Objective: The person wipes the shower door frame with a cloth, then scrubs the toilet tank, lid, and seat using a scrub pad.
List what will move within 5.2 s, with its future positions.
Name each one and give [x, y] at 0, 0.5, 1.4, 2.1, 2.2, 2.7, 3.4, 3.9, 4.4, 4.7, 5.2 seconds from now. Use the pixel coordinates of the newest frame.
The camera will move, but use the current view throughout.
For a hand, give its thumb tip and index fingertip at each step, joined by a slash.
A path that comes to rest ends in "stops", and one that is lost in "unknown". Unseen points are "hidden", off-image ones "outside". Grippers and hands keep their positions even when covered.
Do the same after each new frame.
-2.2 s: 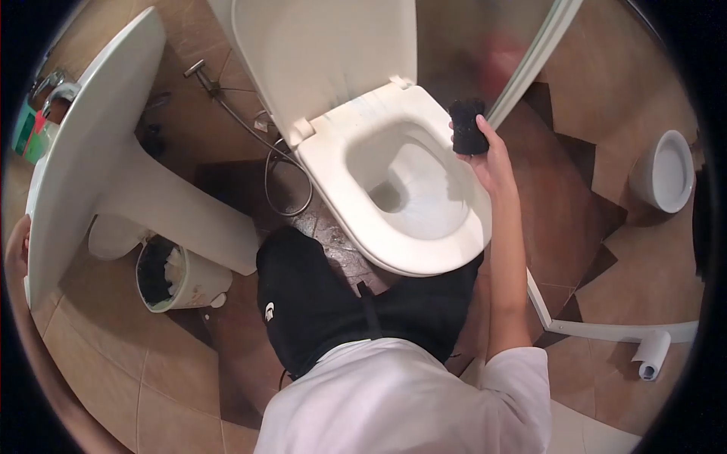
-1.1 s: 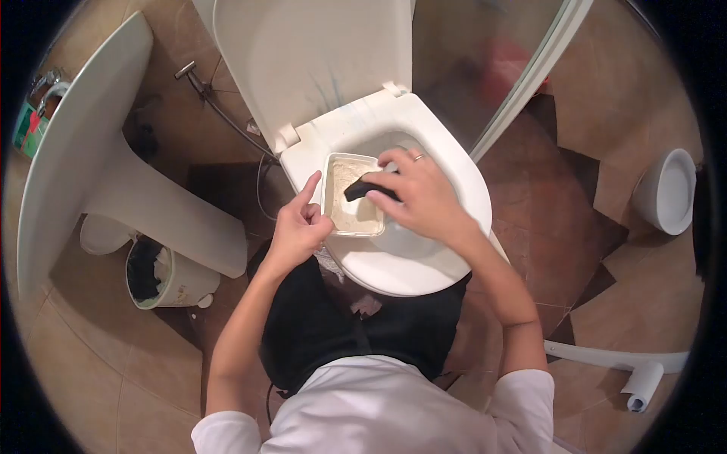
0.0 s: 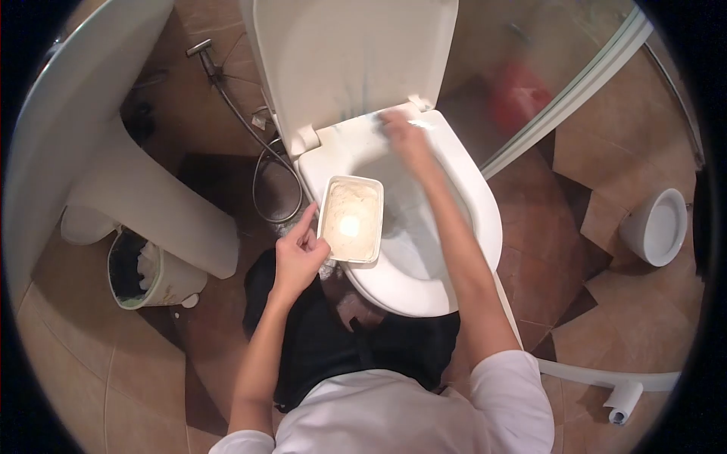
black scrub pad: [384, 120] [386, 113] [356, 119] [392, 45] [396, 21] [356, 55] [360, 61] [361, 55] [303, 88] [292, 29] [313, 86]
white tub of cleaning paste: [351, 219] [349, 219] [335, 218] [330, 214] [329, 214] [321, 217] [334, 182] stops
left hand: [325, 244]/[315, 207] [319, 244]/[314, 210] [303, 242]/[298, 209] [302, 243]/[295, 209] [301, 242]/[294, 209] [290, 241]/[286, 208] [315, 211]/[306, 180] [316, 211]/[304, 180] [311, 210]/[300, 178] [303, 207]/[296, 178] [303, 208]/[296, 177]
right hand: [383, 136]/[377, 123] [391, 128]/[383, 115] [377, 133]/[364, 120] [385, 56]/[384, 47] [379, 48]/[384, 32] [362, 70]/[349, 49] [366, 78]/[351, 56] [367, 82]/[354, 58] [310, 96]/[290, 93] [295, 63]/[274, 49] [319, 103]/[301, 96]

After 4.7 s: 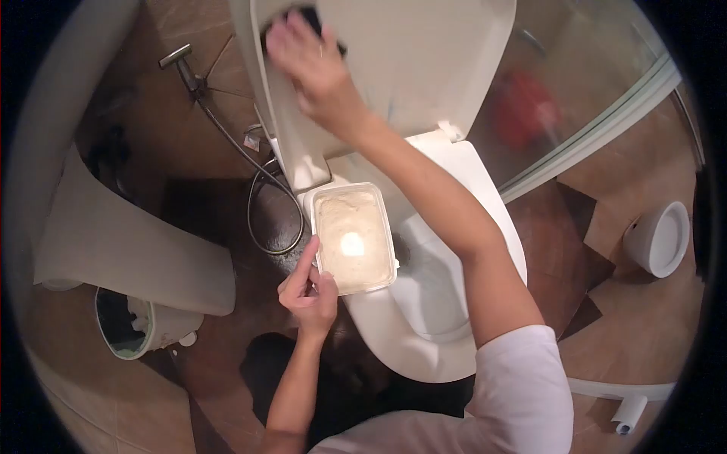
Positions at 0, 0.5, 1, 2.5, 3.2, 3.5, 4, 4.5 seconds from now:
black scrub pad: [300, 27] [328, 110] [426, 63] [428, 65] [408, 89] [390, 95] [447, 123] [388, 149]
left hand: [322, 275]/[310, 238] [322, 276]/[310, 238] [327, 274]/[316, 234] [332, 268]/[319, 227] [330, 269]/[316, 229] [330, 268]/[317, 228] [330, 267]/[321, 227] [337, 265]/[326, 225]
right hand: [303, 77]/[274, 56] [336, 133]/[311, 123] [416, 92]/[411, 62] [417, 85]/[430, 59] [407, 116]/[405, 80] [408, 125]/[383, 95] [456, 143]/[442, 123] [414, 171]/[403, 155]

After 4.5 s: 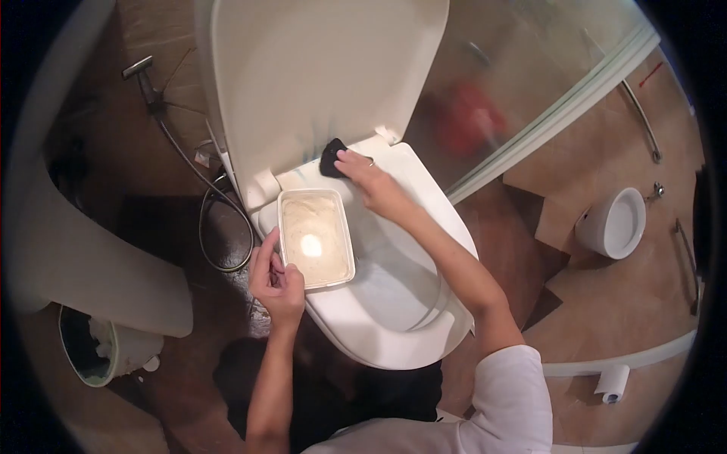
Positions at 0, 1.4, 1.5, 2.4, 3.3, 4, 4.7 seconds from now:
black scrub pad: [333, 159] [359, 135] [347, 139] [333, 92] [301, 128] [312, 123] [350, 85]
right hand: [358, 179]/[347, 164] [358, 136]/[362, 135] [345, 142]/[348, 139] [319, 110]/[324, 101] [317, 113]/[321, 111] [318, 114]/[326, 113] [352, 105]/[348, 104]

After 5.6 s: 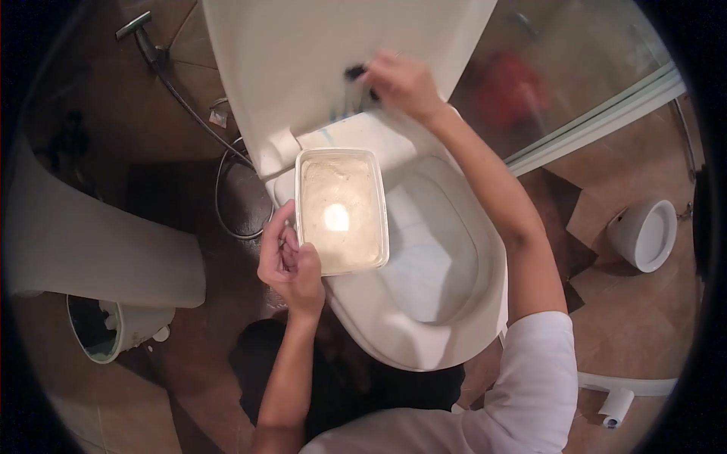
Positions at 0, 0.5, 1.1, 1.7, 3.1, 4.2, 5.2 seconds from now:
black scrub pad: [360, 77] [347, 87] [382, 79] [350, 101] [343, 127] [339, 125] [387, 34]
white tub of cleaning paste: [342, 211] [344, 213] [348, 211] [340, 214] [331, 218] [331, 216] [319, 207]
right hand: [370, 70]/[374, 67] [365, 78]/[372, 74] [378, 87]/[381, 81] [355, 105]/[358, 99] [345, 114]/[349, 108] [352, 120]/[355, 122] [382, 46]/[395, 40]

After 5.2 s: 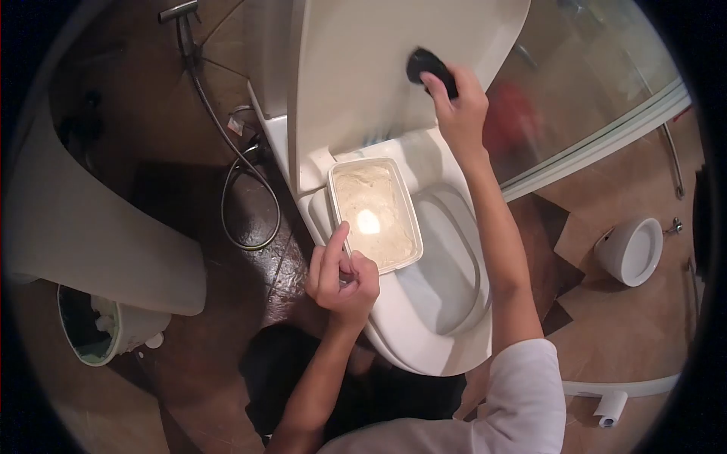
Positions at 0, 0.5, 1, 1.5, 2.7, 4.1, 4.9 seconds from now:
black scrub pad: [428, 69] [398, 73] [380, 123] [407, 125] [332, 160] [368, 148] [417, 138]
white tub of cleaning paste: [375, 216] [376, 214] [329, 237] [248, 299] [262, 288] stops
left hand: [352, 255]/[343, 222] [353, 255]/[342, 220] [283, 281]/[269, 245] [242, 315]/[227, 297] [345, 209]/[292, 195] [349, 211]/[294, 198] unknown
right hand: [423, 79]/[434, 75] [391, 88]/[406, 76] [388, 123]/[398, 113] [405, 128]/[404, 122] [331, 172]/[334, 159] [389, 165]/[384, 146] [410, 132]/[403, 131]

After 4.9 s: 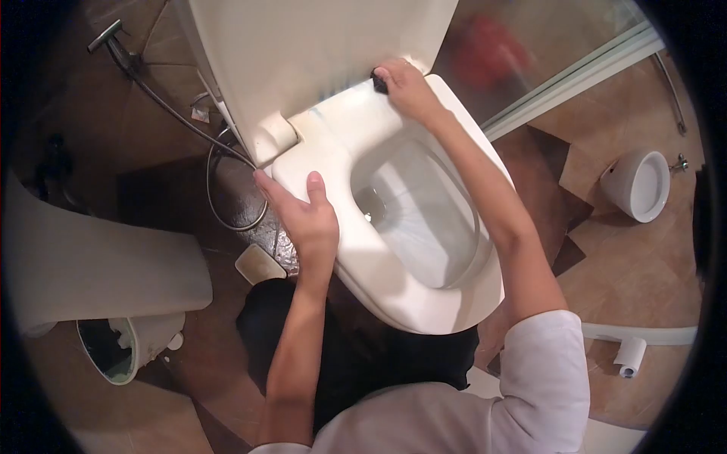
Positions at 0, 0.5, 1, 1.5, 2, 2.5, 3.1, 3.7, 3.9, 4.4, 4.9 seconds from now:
black scrub pad: [379, 82] [330, 114] [317, 61] outside [336, 32] outside outside [323, 54] outside [312, 78] [370, 41]
right hand: [370, 78]/[363, 78] [332, 115]/[334, 99] [343, 36]/[346, 28] outside [354, 17]/[354, 11] outside [367, 3]/[364, 0] [336, 38]/[349, 32] [338, 15]/[355, 3] [329, 66]/[334, 63] [347, 48]/[362, 37]

